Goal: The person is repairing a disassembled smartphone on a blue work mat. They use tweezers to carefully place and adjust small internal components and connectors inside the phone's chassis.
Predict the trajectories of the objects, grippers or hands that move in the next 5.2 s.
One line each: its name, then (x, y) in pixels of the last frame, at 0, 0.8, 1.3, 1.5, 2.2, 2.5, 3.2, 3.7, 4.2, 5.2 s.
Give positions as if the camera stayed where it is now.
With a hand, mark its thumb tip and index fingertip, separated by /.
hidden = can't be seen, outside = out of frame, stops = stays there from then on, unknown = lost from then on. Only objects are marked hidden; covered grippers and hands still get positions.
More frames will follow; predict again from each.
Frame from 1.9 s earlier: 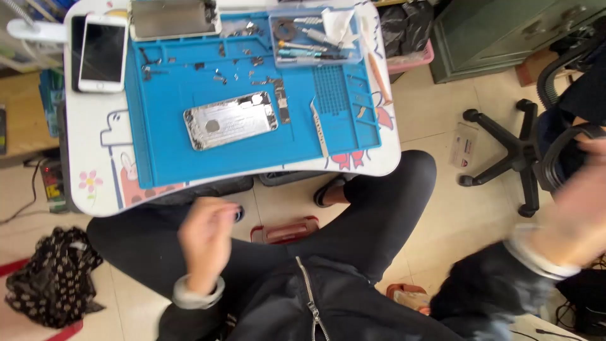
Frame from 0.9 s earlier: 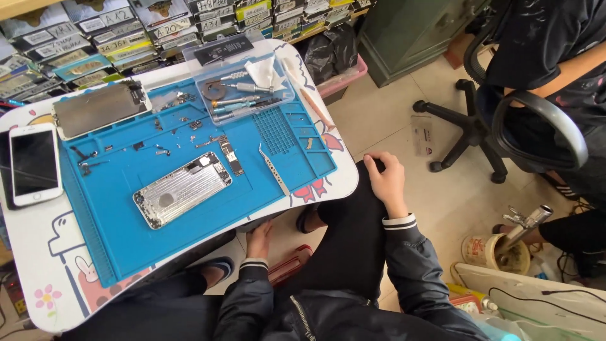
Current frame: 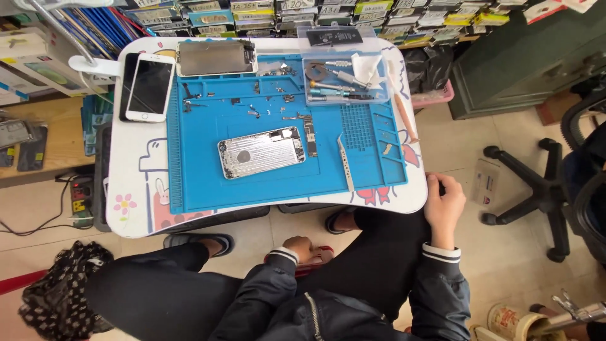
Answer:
curved metal tweezers: (345, 163) (345, 163) (345, 163) (345, 163) (345, 163) (345, 163) (345, 163) (341, 153) (312, 107) (237, 87)
left hand: (315, 249)/(309, 258) (326, 237)/(334, 239) (314, 227)/(317, 225) (315, 227)/(315, 227) (307, 228)/(308, 230) (306, 235)/(304, 235) (280, 219)/(283, 226) (237, 178)/(214, 132) (238, 174)/(220, 139) (245, 171)/(219, 140)
right hand: (433, 175)/(430, 174) (342, 234)/(346, 240) (319, 224)/(322, 220) (318, 224)/(323, 221) (312, 228)/(315, 228) (312, 233)/(312, 233) (353, 231)/(350, 235) (334, 167)/(349, 167) (314, 114)/(310, 110) (226, 84)/(227, 86)

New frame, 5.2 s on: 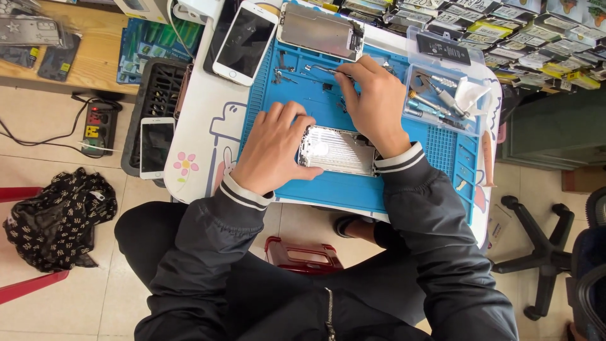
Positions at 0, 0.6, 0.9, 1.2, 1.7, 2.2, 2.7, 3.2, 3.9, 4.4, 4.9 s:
curved metal tweezers: (341, 74) (355, 77) (352, 81) (353, 82) (355, 82) (352, 81) (362, 133) (375, 129) (361, 157) (364, 156) (365, 136)
left hand: (321, 167)/(308, 127) (324, 167)/(313, 122) (324, 166)/(314, 122) (324, 166)/(313, 123) (324, 167)/(313, 122) (325, 167)/(313, 121) (328, 136)/(334, 133) (331, 136)/(334, 136) (342, 141)/(346, 144) (342, 146)/(350, 145) (329, 128)/(333, 128)
right hand: (339, 70)/(338, 71) (354, 75)/(353, 76) (353, 81)/(354, 84) (350, 82)/(352, 84) (351, 81)/(352, 84) (353, 80)/(352, 83) (366, 129)/(361, 133) (387, 127)/(375, 128) (348, 148)/(350, 146) (355, 150)/(354, 150) (376, 132)/(372, 130)

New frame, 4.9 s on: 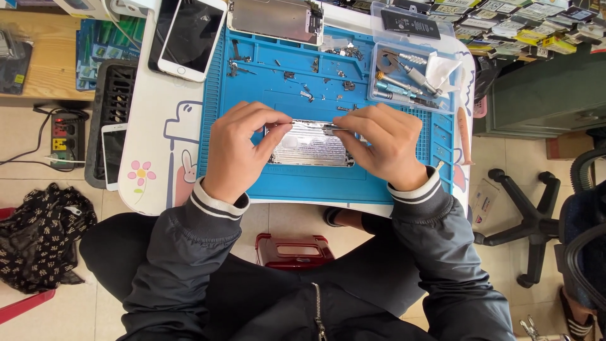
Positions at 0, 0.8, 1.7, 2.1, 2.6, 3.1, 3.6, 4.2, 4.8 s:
curved metal tweezers: (329, 127) (323, 129) (316, 154) stops
left hand: (287, 122)/(291, 122) (289, 126)/(294, 126) (276, 166)/(290, 126) (273, 168)/(280, 139) (271, 162)/(281, 137) (271, 162)/(284, 137) (272, 161)/(285, 139) (273, 155)/(285, 133) (274, 155)/(285, 135)
right hand: (338, 123)/(332, 121) (330, 127)/(326, 128) (317, 149)/(320, 151) (316, 153)/(318, 155) (319, 150)/(318, 152) stops

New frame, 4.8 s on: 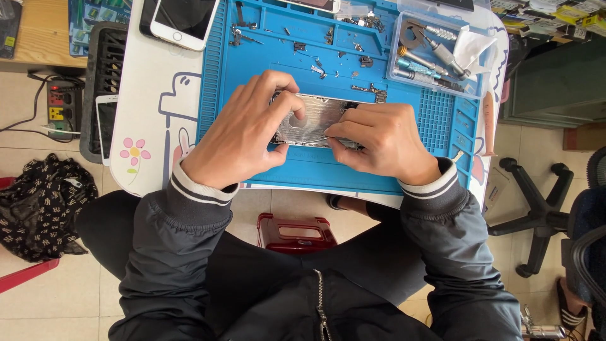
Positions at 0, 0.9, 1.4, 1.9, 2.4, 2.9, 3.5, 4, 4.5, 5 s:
curved metal tweezers: (327, 137) (324, 138) (339, 124) (328, 40) (319, 39) (335, 113) (332, 115) stops
left hand: (280, 139)/(293, 117) (280, 138)/(293, 118) (281, 140)/(286, 120) (281, 141)/(278, 124) (294, 143)/(287, 105) (296, 105)/(301, 105) (298, 105)/(301, 104) (292, 97)/(298, 98) (295, 100)/(299, 102) (299, 125)/(292, 75)
right hand: (330, 132)/(331, 138) (325, 135)/(328, 138) (338, 120)/(340, 124) (329, 38)/(324, 35) (325, 39)/(318, 38) (344, 110)/(332, 109) (345, 113)/(335, 113) stops

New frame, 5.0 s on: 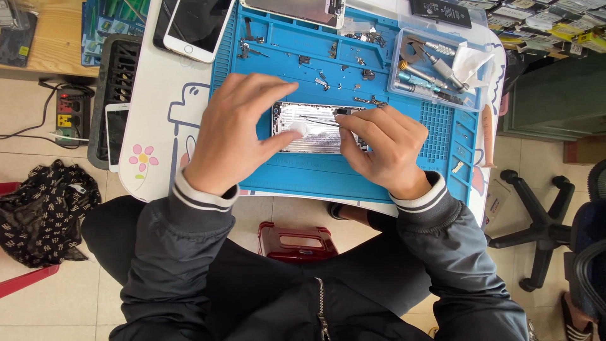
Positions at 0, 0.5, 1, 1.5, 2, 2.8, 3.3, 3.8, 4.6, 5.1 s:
curved metal tweezers: (332, 123) (322, 144) (320, 145) (321, 144) (321, 143) (322, 145) (325, 145) (331, 139) (345, 98) (278, 58)
left hand: (302, 133)/(297, 86) (280, 147)/(286, 119) (281, 147)/(286, 122) (281, 148)/(287, 122) (279, 147)/(288, 124) (280, 147)/(287, 125) (281, 147)/(288, 125) (278, 147)/(286, 125) (282, 147)/(285, 125) (281, 147)/(280, 118)
right hand: (345, 119)/(340, 121) (328, 140)/(325, 145) (327, 141)/(324, 145) (333, 137)/(325, 144) (332, 135)/(323, 143) (332, 139)/(324, 145) (339, 138)/(329, 145) (344, 134)/(338, 140) (350, 99)/(346, 98) (287, 58)/(283, 58)

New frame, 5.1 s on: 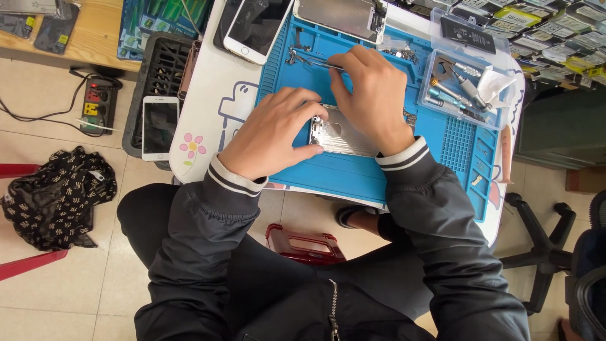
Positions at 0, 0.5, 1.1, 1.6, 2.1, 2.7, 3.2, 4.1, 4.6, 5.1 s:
curved metal tweezers: (328, 64) (334, 66) (384, 103) (371, 129) (369, 138) (362, 140) (356, 145) (355, 146) (361, 145) (361, 147)
small black flex cable: (294, 58) (294, 58) (349, 97) (334, 131) (335, 132) (325, 138) (324, 145) stops
left hand: (320, 146)/(322, 119) (318, 135)/(315, 112) (313, 114)/(311, 90) (324, 122)/(319, 116) (327, 124)/(321, 126) (322, 133)/(319, 132) (320, 154)/(322, 140) (324, 148)/(319, 147) stops
right hand: (336, 65)/(331, 65) (341, 68)/(339, 65) (388, 103)/(378, 103) (385, 132)/(376, 128) (374, 137)/(372, 138) (369, 139)/(367, 141) (363, 145)/(361, 143) (366, 145)/(361, 146) (372, 142)/(368, 145) (373, 143)/(367, 148)

